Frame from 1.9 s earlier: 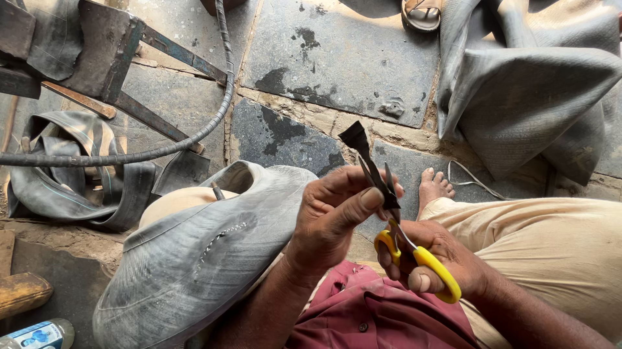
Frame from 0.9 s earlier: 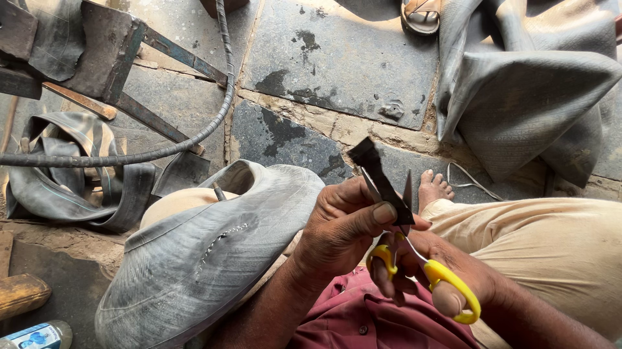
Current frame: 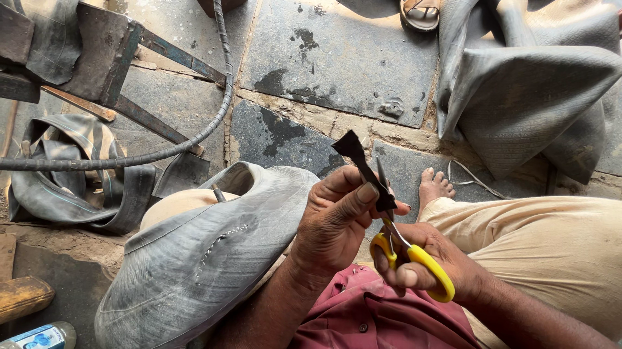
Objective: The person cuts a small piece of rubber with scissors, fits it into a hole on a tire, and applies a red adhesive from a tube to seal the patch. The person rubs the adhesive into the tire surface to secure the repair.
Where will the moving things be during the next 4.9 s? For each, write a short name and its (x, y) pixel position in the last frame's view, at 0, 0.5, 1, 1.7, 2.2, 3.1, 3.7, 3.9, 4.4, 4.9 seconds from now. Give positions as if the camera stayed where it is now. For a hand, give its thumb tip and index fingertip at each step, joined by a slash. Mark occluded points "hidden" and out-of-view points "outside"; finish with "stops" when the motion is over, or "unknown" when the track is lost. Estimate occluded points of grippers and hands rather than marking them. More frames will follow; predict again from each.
yellow-handled scissors: (390, 226) (398, 228) (393, 228) (396, 231) (391, 233) (399, 237) (395, 239) (401, 235) (400, 237) (398, 242)
black rubber patch piece: (365, 171) (385, 182) (377, 177) (387, 190) (379, 191) (388, 197) (384, 200) (392, 202) (391, 202) (384, 204)
left hand: (363, 189)/(373, 182) (380, 201)/(389, 200) (371, 201)/(379, 186) (374, 201)/(387, 197) (365, 201)/(372, 186) (373, 201)/(386, 196) (367, 197)/(375, 186) (378, 198)/(387, 194) (375, 199)/(393, 194) (366, 196)/(375, 189)
right hand: (411, 279)/(387, 270) (443, 282)/(381, 273) (397, 279)/(393, 275) (436, 282)/(378, 280) (394, 283)/(392, 278) (437, 283)/(385, 272) (414, 288)/(391, 278) (439, 260)/(375, 273) (421, 280)/(388, 274) (413, 283)/(392, 278)

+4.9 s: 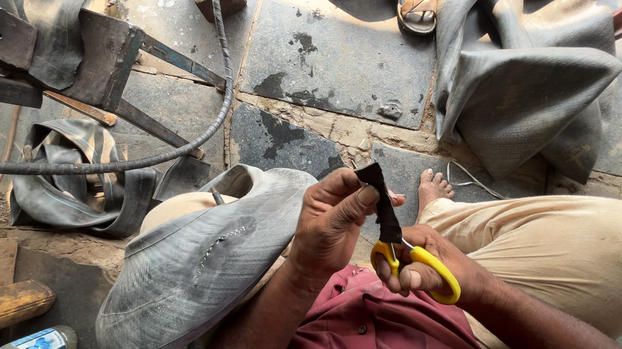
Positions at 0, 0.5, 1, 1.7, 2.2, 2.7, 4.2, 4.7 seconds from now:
black rubber patch piece: (383, 202) (398, 211) (390, 205) (396, 212) (396, 213) (399, 219) (396, 227) (394, 226)
left hand: (365, 194)/(374, 187) (382, 204)/(396, 201) (374, 200)/(378, 183) (380, 197)/(389, 199) (375, 200)/(382, 197) (382, 207)/(382, 205) (377, 199)/(393, 200) (381, 205)/(393, 206)
right hand: (413, 281)/(392, 277) (443, 281)/(385, 275) (417, 275)/(393, 272) (445, 276)/(385, 274) (424, 279)/(393, 275) (440, 280)/(377, 270) (456, 282)/(372, 275) (438, 268)/(382, 275)

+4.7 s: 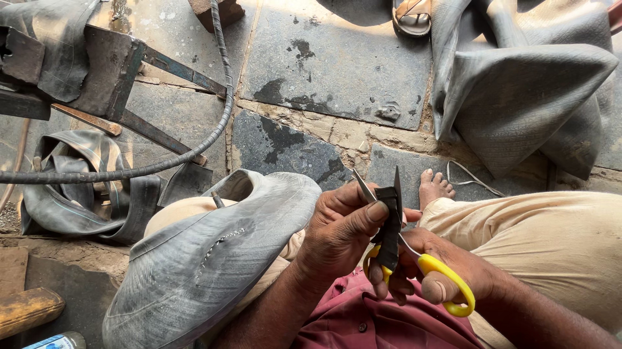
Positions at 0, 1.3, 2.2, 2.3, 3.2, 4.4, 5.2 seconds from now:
yellow-handled scissors: (398, 236) (397, 242) (389, 238) (392, 237) (387, 230) (399, 216) (285, 320)
black rubber patch piece: (390, 228) (391, 244) (381, 237) (382, 242) (379, 221) hidden (259, 342)
left hand: (376, 208)/(388, 208) (379, 218)/(394, 214) (364, 201)/(378, 202) (375, 208)/(388, 208) (362, 193)/(374, 187) (355, 196)/(368, 175) (288, 324)/(284, 321)
right hand: (433, 268)/(381, 278) (448, 308)/(379, 284) (416, 287)/(380, 273) (416, 293)/(382, 283) (381, 263)/(387, 264) (399, 270)/(381, 225) (399, 319)/(372, 241)

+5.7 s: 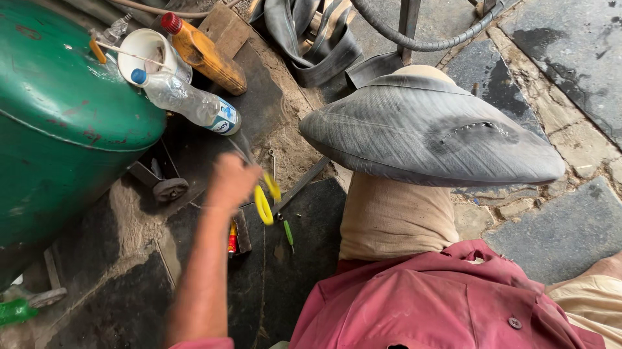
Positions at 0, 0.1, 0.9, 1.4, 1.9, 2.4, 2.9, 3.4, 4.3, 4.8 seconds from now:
yellow-handled scissors: (257, 178) (273, 206) hidden hidden hidden hidden hidden hidden hidden hidden
black rubber patch piece: (476, 189) (475, 185) (463, 154) (559, 188) (556, 188) (558, 169) (571, 200) (600, 256) (541, 183) (539, 182)
thin black rubber strip: hidden hidden hidden hidden (591, 186) (617, 195) outside outside outside outside
left hand: (258, 168)/(255, 174) (275, 194)/(271, 200) (472, 86)/(503, 104) (573, 127)/(603, 147) (594, 135)/(601, 160) (601, 185)/(595, 189) (609, 211)/(586, 220) outside/(612, 267) (576, 192)/(583, 187) (576, 193)/(570, 199)
right hand: (563, 253)/(586, 212) (563, 247)/(584, 210) (602, 237)/(617, 196) (550, 222)/(582, 190) (604, 209)/(588, 205) outside/(621, 203) outside outside outside outside

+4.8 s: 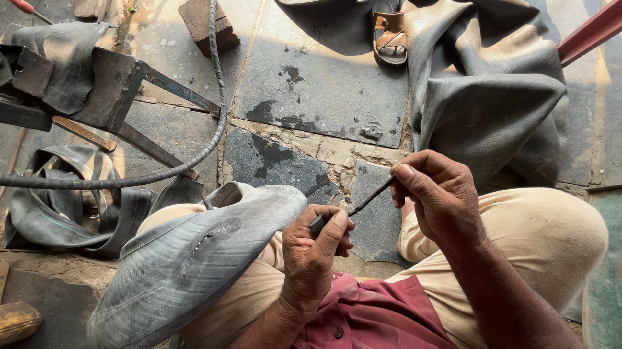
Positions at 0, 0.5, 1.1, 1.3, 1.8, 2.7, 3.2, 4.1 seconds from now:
black rubber patch piece: (319, 224) (314, 248) (312, 232) (323, 241) (335, 243) (325, 283) (294, 256) (362, 232)
thin black rubber strip: (372, 196) (395, 193) (371, 201) (375, 209) (370, 213) (369, 222) (351, 207) (316, 177)
left hand: (340, 218)/(344, 221) (338, 245)/(341, 250) (331, 229)/(322, 204) (350, 239)/(335, 202) (356, 236)/(360, 237) (347, 282)/(348, 293) (282, 222)/(298, 226) (307, 220)/(311, 192)
right hand: (405, 170)/(397, 171) (459, 131)/(455, 136) (408, 184)/(400, 180) (394, 197)/(385, 195) (391, 191)/(384, 191) (393, 167)/(391, 173) (353, 207)/(337, 206) (397, 229)/(387, 241)

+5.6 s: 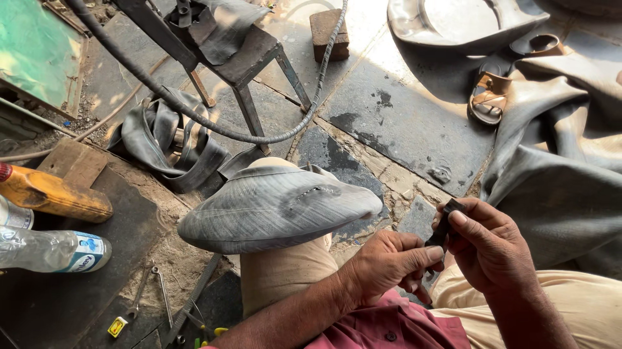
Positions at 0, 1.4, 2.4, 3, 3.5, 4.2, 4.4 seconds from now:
black rubber patch piece: (442, 229) (368, 211) (333, 204) (393, 195) (357, 201) (404, 186) (426, 187)
thin black rubber strip: hidden hidden (314, 251) (219, 306) hidden hidden hidden
grey inner tube with a tear: (277, 208) (283, 188) (268, 177) (262, 203) stops
left hand: (435, 250)/(434, 269) (308, 255)/(307, 230) (305, 241)/(299, 209) (193, 282)/(204, 272) (158, 267)/(151, 268) (373, 193)/(381, 208) (407, 200)/(412, 216)
right hand: (461, 215)/(450, 205) (398, 197)/(390, 190) (350, 190)/(348, 183) (395, 205)/(394, 208) (394, 189)/(388, 188) (450, 174)/(429, 170) (459, 168)/(440, 167)

